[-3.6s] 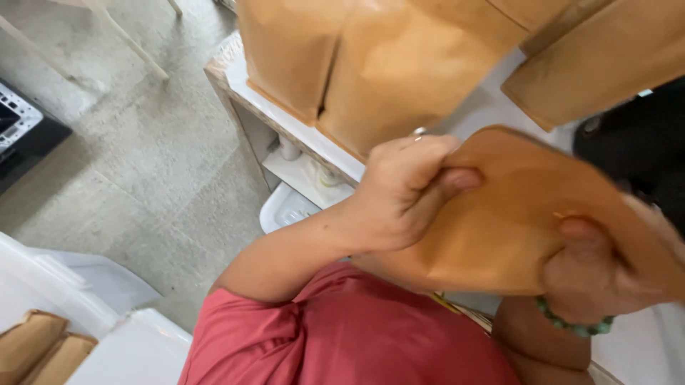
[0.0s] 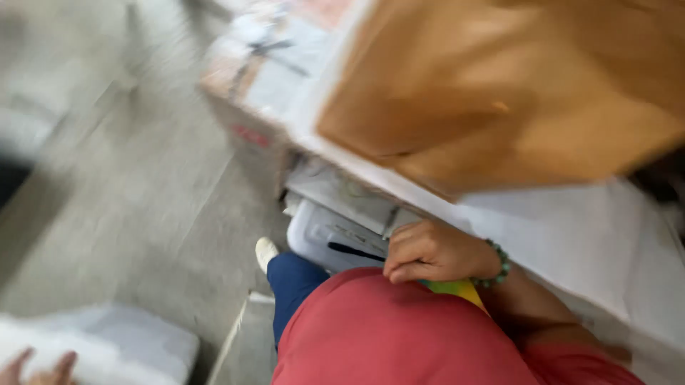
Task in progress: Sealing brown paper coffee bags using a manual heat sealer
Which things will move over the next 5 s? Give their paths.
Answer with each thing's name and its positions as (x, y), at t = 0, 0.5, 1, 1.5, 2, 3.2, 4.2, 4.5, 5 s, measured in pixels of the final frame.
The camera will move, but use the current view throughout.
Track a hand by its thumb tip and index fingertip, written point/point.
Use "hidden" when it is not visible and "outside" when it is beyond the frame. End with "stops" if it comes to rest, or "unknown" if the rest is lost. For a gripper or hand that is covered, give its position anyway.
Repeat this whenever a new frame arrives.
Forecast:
left hand: (83, 340)/(51, 332) (484, 290)/(478, 265) (543, 312)/(540, 289) (636, 291)/(657, 270) outside outside outside outside outside
right hand: (393, 278)/(388, 277) outside unknown

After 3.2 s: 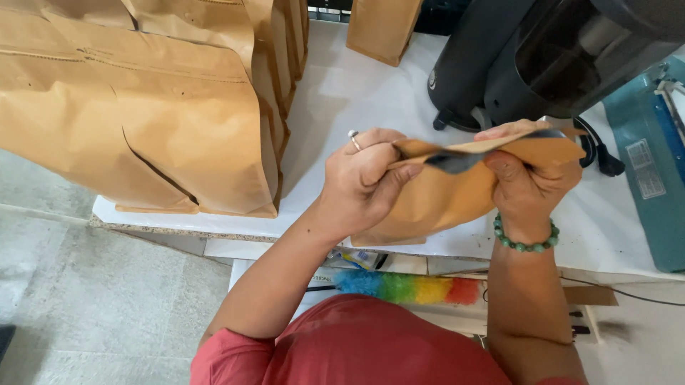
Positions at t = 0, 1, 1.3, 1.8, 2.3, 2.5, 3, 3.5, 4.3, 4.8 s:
brown paper coffee bag: (455, 187) (444, 124) (435, 134) (427, 142) (429, 134) (426, 140) (427, 138) (425, 139) (437, 138) (483, 182)
left hand: (415, 161)/(385, 175) (422, 158)/(402, 88) (404, 134)/(395, 105) (407, 130)/(396, 94) (391, 137)/(378, 141) (382, 133)/(366, 137) (416, 109)/(413, 88) (431, 85)/(432, 76) (382, 113)/(392, 121) (426, 132)/(442, 132)
right hand: (493, 147)/(490, 136) (443, 138)/(453, 104) (456, 126)/(470, 93) (423, 149)/(468, 102) (458, 141)/(471, 158) (471, 137)/(474, 155) (461, 105)/(470, 98) (478, 83)/(486, 86) (470, 130)/(477, 114) (526, 181)/(533, 173)

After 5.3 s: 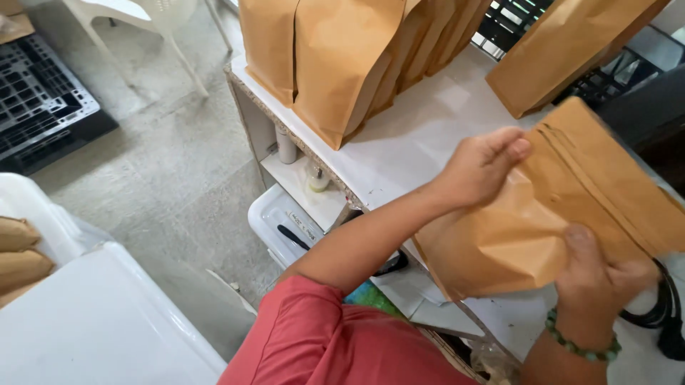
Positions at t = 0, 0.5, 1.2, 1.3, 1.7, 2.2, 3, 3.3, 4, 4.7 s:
brown paper coffee bag: (530, 219) (547, 217) (535, 213) (537, 213) (538, 214) (546, 221) (546, 208) (546, 223) (558, 205) (565, 203)
left hand: (527, 143)/(509, 163) (538, 145)/(512, 164) (531, 145)/(525, 163) (531, 145)/(526, 163) (536, 142)/(523, 161) (535, 143)/(531, 159) (535, 138)/(517, 161) (531, 142)/(509, 167) (542, 133)/(513, 157) (589, 143)/(579, 129)
right hand: (577, 221)/(603, 201) (588, 220)/(630, 198) (578, 223)/(612, 208) (579, 225)/(615, 210) (585, 224)/(608, 211) unknown

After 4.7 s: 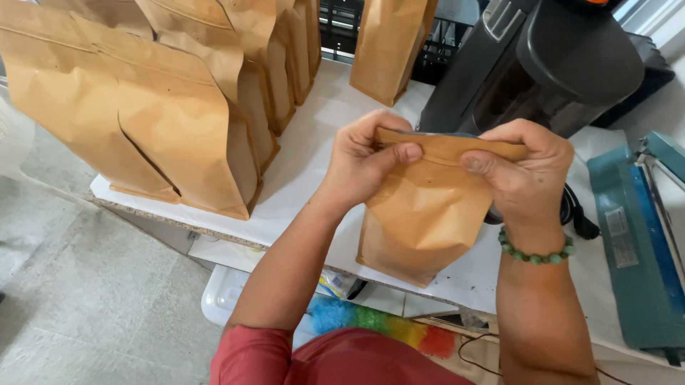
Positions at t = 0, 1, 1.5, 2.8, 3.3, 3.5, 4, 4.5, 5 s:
brown paper coffee bag: (428, 203) (505, 260) (681, 277) (570, 245) (573, 245) (573, 236) (566, 238) stops
teal heat sealer lever arm: (669, 152) (669, 152) (669, 152) (669, 152) (669, 152) (669, 152) (669, 152) outside outside
left hand: (418, 150)/(406, 141) (471, 208)/(473, 211) (665, 216)/(648, 226) (628, 212)/(620, 219) (634, 221)/(625, 223) (629, 213)/(622, 220) (634, 215)/(623, 222) (636, 216)/(624, 224) (629, 215)/(622, 223)
right hand: (458, 152)/(478, 141) (540, 270)/(556, 263) outside (634, 273)/(626, 266) (634, 274)/(630, 272) (634, 266)/(627, 263) (649, 286)/(620, 277) outside outside

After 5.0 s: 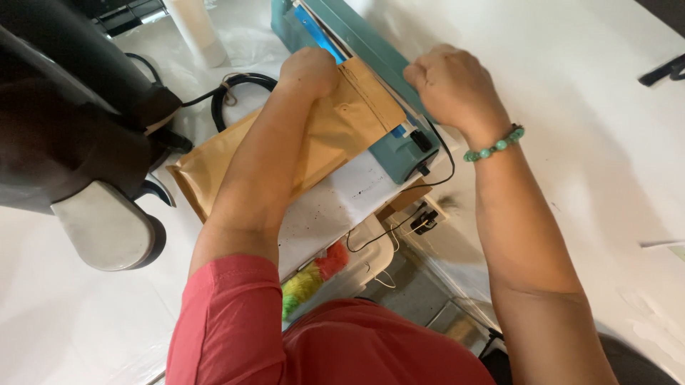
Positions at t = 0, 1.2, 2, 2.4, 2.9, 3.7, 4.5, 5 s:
brown paper coffee bag: (300, 139) (297, 143) (298, 144) (298, 145) (296, 147) (299, 144) (314, 155) (204, 213)
teal heat sealer lever arm: (372, 48) (367, 60) (363, 59) (363, 57) (363, 60) (358, 46) (377, 25) (377, 25)
left hand: (320, 73)/(324, 83) (322, 78)/(325, 86) (322, 81)/(327, 89) (322, 80)/(326, 92) (324, 80)/(328, 90) (324, 76)/(324, 91) (284, 61)/(281, 70) (104, 144)/(92, 146)
right hand: (407, 67)/(423, 96) (392, 91)/(419, 116) (403, 90)/(422, 116) (399, 90)/(420, 118) (401, 94)/(427, 116) (404, 76)/(421, 104) (392, 107)/(383, 78) (184, 61)/(201, 10)

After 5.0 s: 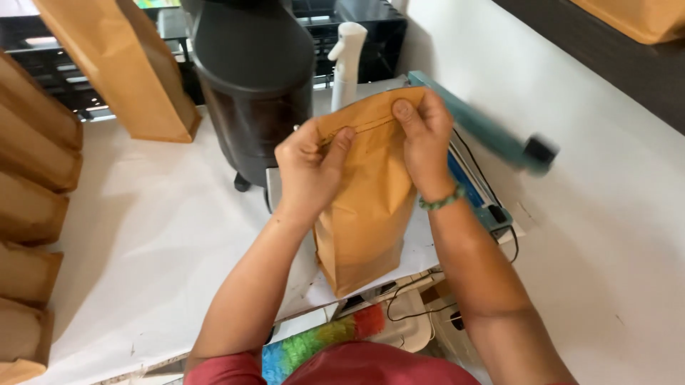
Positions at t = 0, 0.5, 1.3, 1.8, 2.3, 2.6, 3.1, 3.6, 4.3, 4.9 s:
brown paper coffee bag: (366, 192) (392, 198) (426, 190) (433, 189) (406, 200) (398, 200) stops
teal heat sealer lever arm: (482, 126) (482, 126) (482, 126) (482, 126) (482, 126) (482, 126) (482, 126) (482, 126) (477, 142) (474, 145)
left hand: (347, 132)/(341, 132) (414, 224)/(415, 186) (398, 141)/(404, 151) (437, 137)/(440, 144) (427, 152)/(426, 160) (427, 161)/(424, 163) (424, 160)/(420, 163) (425, 159)/(422, 163) stops
right hand: (395, 105)/(409, 85) (396, 181)/(422, 113) (463, 169)/(458, 177) (482, 195)/(473, 183) (458, 196)/(452, 192) (453, 196)/(448, 191) (454, 193)/(443, 190) (557, 127)/(566, 130) (487, 163)/(517, 182) (487, 167)/(513, 189)

